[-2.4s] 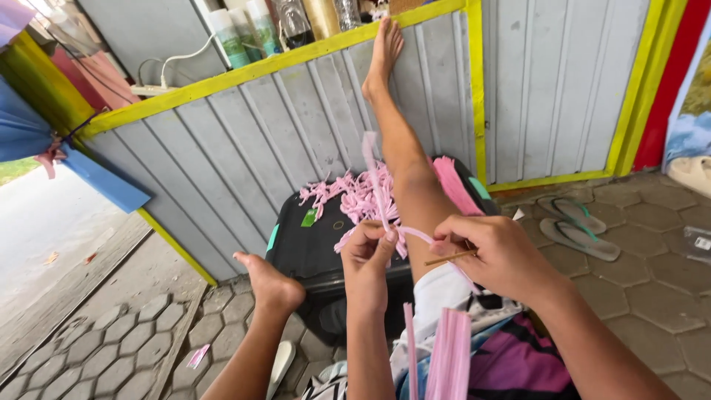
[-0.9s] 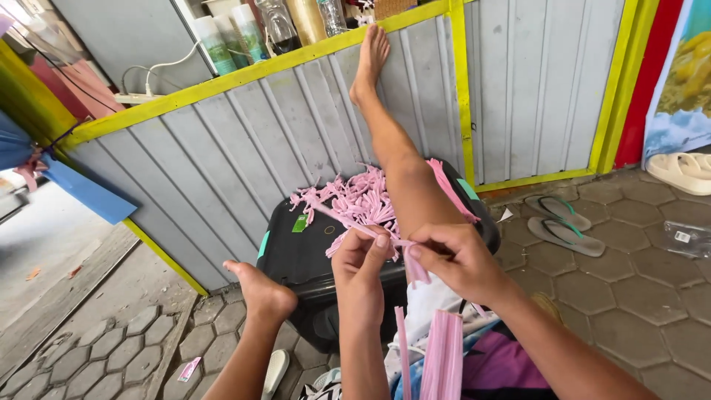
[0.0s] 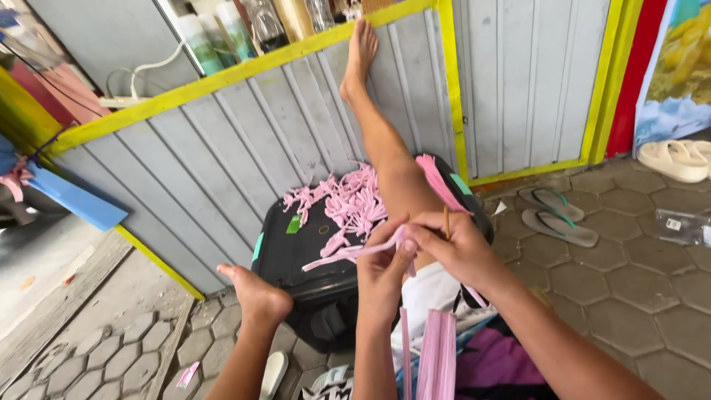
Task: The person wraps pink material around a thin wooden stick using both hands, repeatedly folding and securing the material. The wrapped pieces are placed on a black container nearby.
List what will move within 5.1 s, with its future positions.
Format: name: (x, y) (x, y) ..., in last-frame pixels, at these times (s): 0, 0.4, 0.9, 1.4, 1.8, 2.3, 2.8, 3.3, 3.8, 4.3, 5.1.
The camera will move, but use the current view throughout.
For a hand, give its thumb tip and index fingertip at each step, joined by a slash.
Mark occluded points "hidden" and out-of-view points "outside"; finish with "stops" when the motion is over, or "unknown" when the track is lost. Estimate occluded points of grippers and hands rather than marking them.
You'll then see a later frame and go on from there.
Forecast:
thin wooden stick: (447, 222) (451, 195) (395, 224) (367, 227) (378, 216) (412, 244) (417, 260) (381, 234) (445, 266) (381, 233) (422, 262)
pink pipe-cleaner tassel with long tail: (394, 240) (384, 232) (393, 239) (369, 237) (356, 237) (384, 240) (401, 257) (366, 242) (433, 267) (358, 242) (408, 262)
left hand: (416, 241)/(407, 215) (394, 233)/(393, 220) (408, 234)/(411, 231) (376, 226)/(380, 231) (350, 229)/(351, 228) (380, 233)/(381, 237) (412, 252)/(407, 253) (364, 234)/(359, 240) (435, 267)/(435, 266) (353, 243)/(354, 243) (230, 258)/(269, 262)
right hand: (401, 232)/(395, 247) (436, 201)/(455, 196) (414, 228)/(417, 243) (404, 229)/(400, 232) (394, 260)/(400, 271) (436, 212)/(432, 218) (406, 248)/(404, 247) (385, 272)/(396, 293) (462, 208)/(461, 221) (398, 274)/(409, 291) (435, 227)/(440, 245)

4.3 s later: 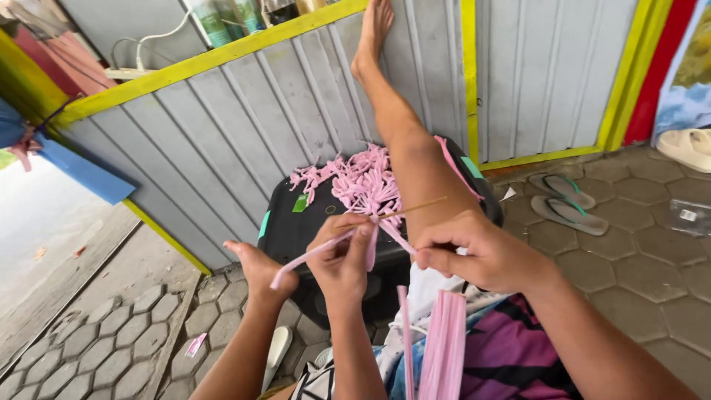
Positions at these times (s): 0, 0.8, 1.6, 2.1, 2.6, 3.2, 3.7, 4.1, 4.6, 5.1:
thin wooden stick: (398, 212) (435, 244) (440, 263) (451, 261) (387, 213) (428, 250) (396, 221) (455, 267) (430, 213) (441, 232)
pink pipe-cleaner tassel with long tail: (374, 221) (423, 243) (421, 259) (425, 256) (377, 215) (403, 240) (373, 224) (432, 260) (420, 219) (416, 239)
left hand: (368, 221)/(370, 222) (241, 234)/(279, 240) (413, 258)/(415, 252) (414, 253)/(417, 249) (226, 237)/(278, 239) (227, 238)/(269, 250) (228, 243)/(285, 245) (226, 244)/(261, 264) (413, 226)/(418, 234) (401, 244)/(402, 237)
right hand: (415, 254)/(426, 272) (456, 207)/(460, 226) (429, 244)/(430, 258) (459, 229)/(470, 248) (434, 230)/(474, 253) (435, 227)/(432, 222) (406, 247)/(410, 262) (461, 231)/(464, 242) (450, 210)/(450, 222) (444, 235)/(441, 235)

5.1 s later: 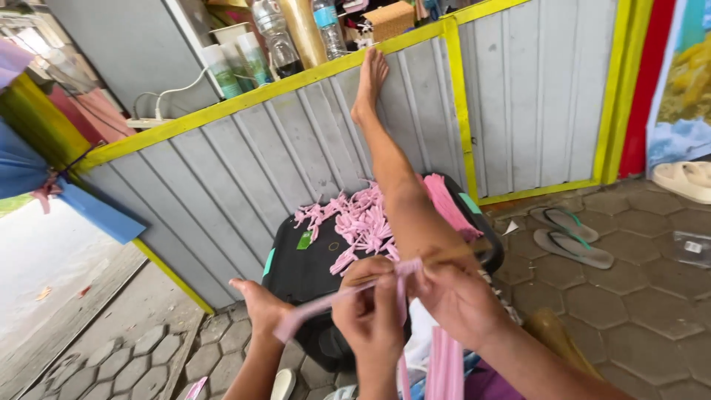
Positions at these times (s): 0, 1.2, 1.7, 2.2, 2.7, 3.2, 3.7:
thin wooden stick: (422, 263) (368, 336) (379, 244) (398, 249) (393, 250) (397, 249) (385, 238)
pink pipe-cleaner tassel with long tail: (400, 271) (354, 332) (385, 249) (404, 251) (395, 248) (406, 248) (394, 245)
left hand: (384, 277)/(386, 270) (347, 330)/(351, 327) (221, 278)/(279, 266) (219, 280)/(273, 276) (215, 265)/(269, 276) (221, 280)/(270, 276) (219, 281)/(270, 277)
right hand: (428, 267)/(424, 266) (382, 334)/(389, 352) (401, 264)/(403, 266) (406, 269)/(401, 280) (397, 257)/(397, 278) (418, 269)/(409, 274) (409, 262)/(396, 245)

